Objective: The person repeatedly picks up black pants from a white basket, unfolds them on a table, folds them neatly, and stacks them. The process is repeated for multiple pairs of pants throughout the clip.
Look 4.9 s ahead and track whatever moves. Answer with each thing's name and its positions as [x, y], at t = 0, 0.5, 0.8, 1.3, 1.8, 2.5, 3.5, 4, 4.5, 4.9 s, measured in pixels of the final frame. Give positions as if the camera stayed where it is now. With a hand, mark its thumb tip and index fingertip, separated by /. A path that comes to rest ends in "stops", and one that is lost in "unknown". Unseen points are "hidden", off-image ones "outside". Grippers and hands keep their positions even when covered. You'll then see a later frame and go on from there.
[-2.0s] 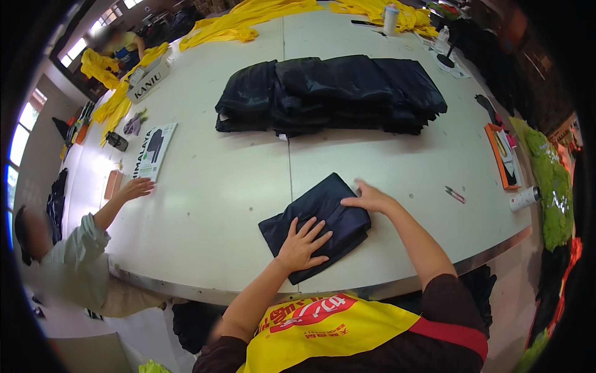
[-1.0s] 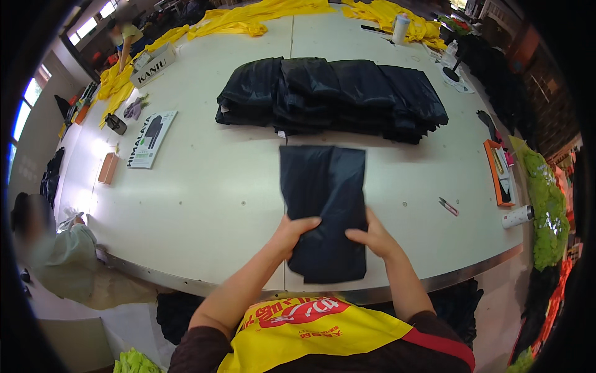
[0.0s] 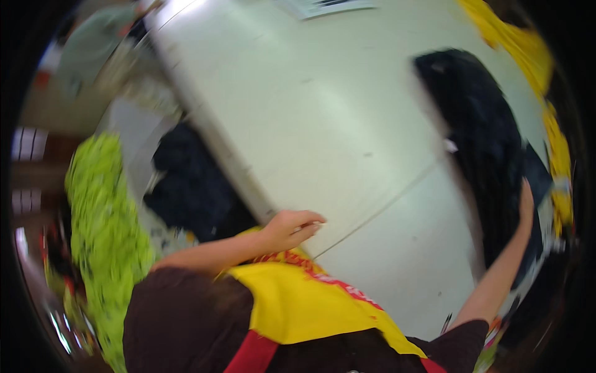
black pants: [534, 196] hidden hidden hidden hidden [515, 221] stops
black pants: hidden [172, 220] [178, 216] [139, 210] [124, 239] [136, 284] [154, 345] [127, 339] [133, 336] [154, 336]
left hand: [316, 232]/[322, 225] [254, 234]/[253, 225] [201, 217]/[197, 221] [194, 216]/[194, 217] [189, 265]/[197, 267] [135, 252]/[136, 237] [170, 304]/[169, 304] [112, 278]/[97, 268] [99, 266]/[89, 266] [115, 277]/[106, 277]
right hand: [522, 176]/[524, 167] [288, 223]/[278, 210] [222, 232]/[216, 225] [201, 215]/[202, 208] [180, 230]/[186, 218] [184, 357]/[159, 339] [243, 341]/[239, 330] [240, 331]/[237, 341] [248, 303]/[250, 311] [248, 324]/[252, 334]

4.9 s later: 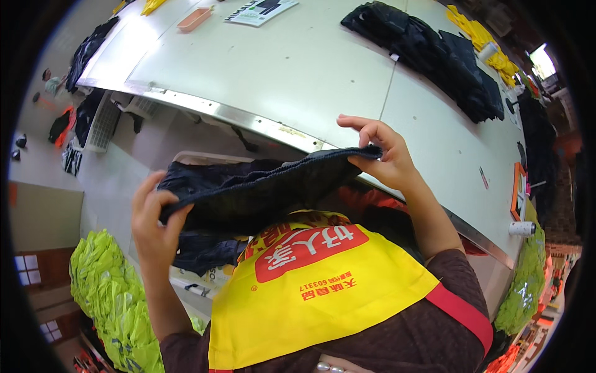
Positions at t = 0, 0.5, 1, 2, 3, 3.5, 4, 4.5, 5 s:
black pants: [270, 186] [244, 240] [282, 102] [221, 43] [77, 150] [167, 111] outside [343, 99] [329, 95]
left hand: [178, 207]/[167, 201] [40, 157]/[89, 67] [209, 138]/[228, 150] [64, 81]/[95, 57] unknown
right hand: [352, 158]/[364, 144] [317, 43]/[297, 14] outside unknown

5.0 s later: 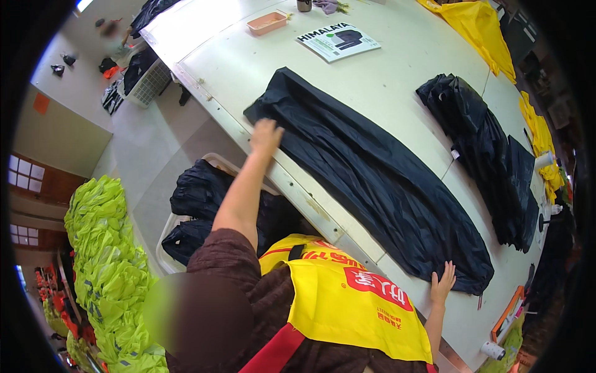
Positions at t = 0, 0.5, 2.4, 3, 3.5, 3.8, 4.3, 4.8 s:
black pants: [377, 177] [360, 164] [379, 194] [383, 196] [392, 200] [384, 198] [385, 194] [384, 210]
left hand: [284, 131]/[278, 124] [273, 87]/[273, 84] [291, 113]/[286, 96] [294, 109]/[293, 91] [283, 94]/[269, 79] [285, 134]/[290, 115] [270, 154]/[284, 138] [259, 93]/[261, 92]
right hand: [435, 274]/[448, 263] [420, 261]/[435, 248] [443, 221]/[463, 225] [448, 192]/[450, 199] [453, 251]/[468, 254] [445, 285]/[453, 266] [452, 276]/[452, 268] [449, 280]/[453, 290]

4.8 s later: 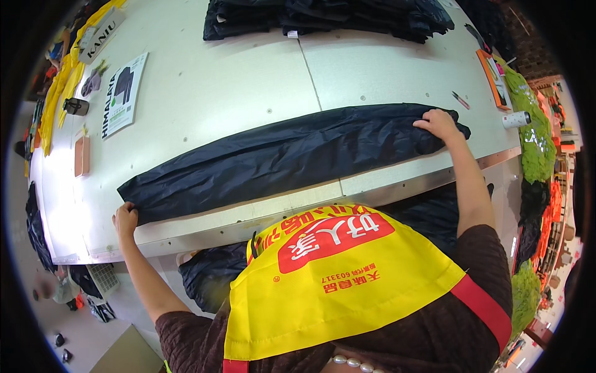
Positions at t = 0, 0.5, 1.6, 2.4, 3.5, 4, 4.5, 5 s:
black pants: [293, 157] [296, 147] [283, 147] [338, 108] [358, 119] [360, 120] [375, 110] [374, 115]
left hand: [134, 211]/[133, 207] [135, 194]/[116, 190] [151, 198]/[150, 207] [392, 45]/[391, 30] [281, 129]/[252, 116] [330, 90]/[323, 81] [389, 130]/[379, 103] [390, 150]/[387, 119]
right hand: [415, 123]/[428, 124] [408, 114]/[425, 118] [315, 158]/[311, 132] [256, 197]/[245, 165] [414, 94]/[425, 80] [337, 116]/[323, 111] [351, 115]/[338, 118] [409, 101]/[407, 100]

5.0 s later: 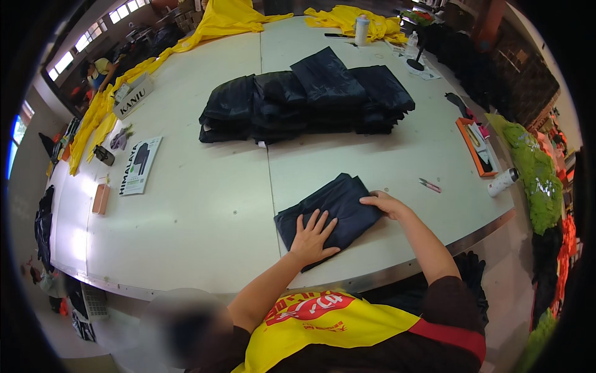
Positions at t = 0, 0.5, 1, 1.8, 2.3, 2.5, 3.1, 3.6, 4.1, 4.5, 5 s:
black pants: [328, 216] [372, 123] [378, 80] hidden hidden hidden hidden hidden [366, 130] stops
black pants: hidden hidden hidden outside outside outside outside [201, 371] outside outside outside
left hand: [338, 249]/[335, 221] [277, 262]/[257, 240] [267, 267]/[255, 251] [244, 337]/[236, 336] outside outside outside outside outside [175, 371]/[170, 369] outside
right hand: [363, 200]/[370, 196] [427, 138]/[417, 134] [391, 99]/[391, 108] [280, 332]/[282, 332] [297, 335]/[300, 335] [289, 338]/[292, 337] [203, 368]/[210, 359] [233, 359]/[217, 352] [214, 367]/[193, 359] [233, 364]/[236, 362] [231, 354]/[228, 366]

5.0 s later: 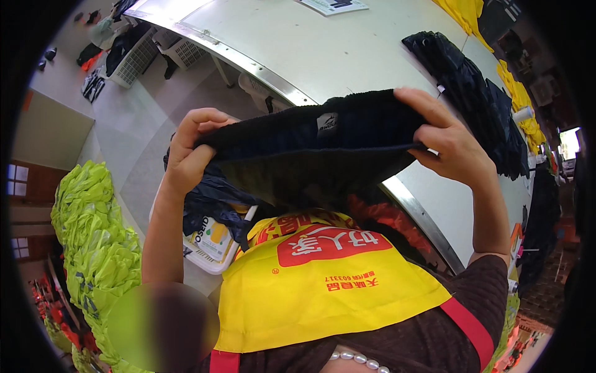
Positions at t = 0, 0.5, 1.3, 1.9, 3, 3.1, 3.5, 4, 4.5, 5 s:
black pants: [312, 149] [318, 164] [328, 120] [362, 149] [317, 63] [334, 38] [308, 52] outside [372, 107] [370, 106]
left hand: [207, 152]/[221, 124] [235, 167]/[230, 143] [359, 163]/[357, 126] [295, 159]/[308, 167] [167, 69]/[185, 57] [134, 121]/[158, 84] [181, 49]/[187, 42] unknown
right hand: [418, 146]/[431, 146] [421, 152]/[425, 140] [363, 152]/[364, 114] [413, 149]/[425, 117] unknown

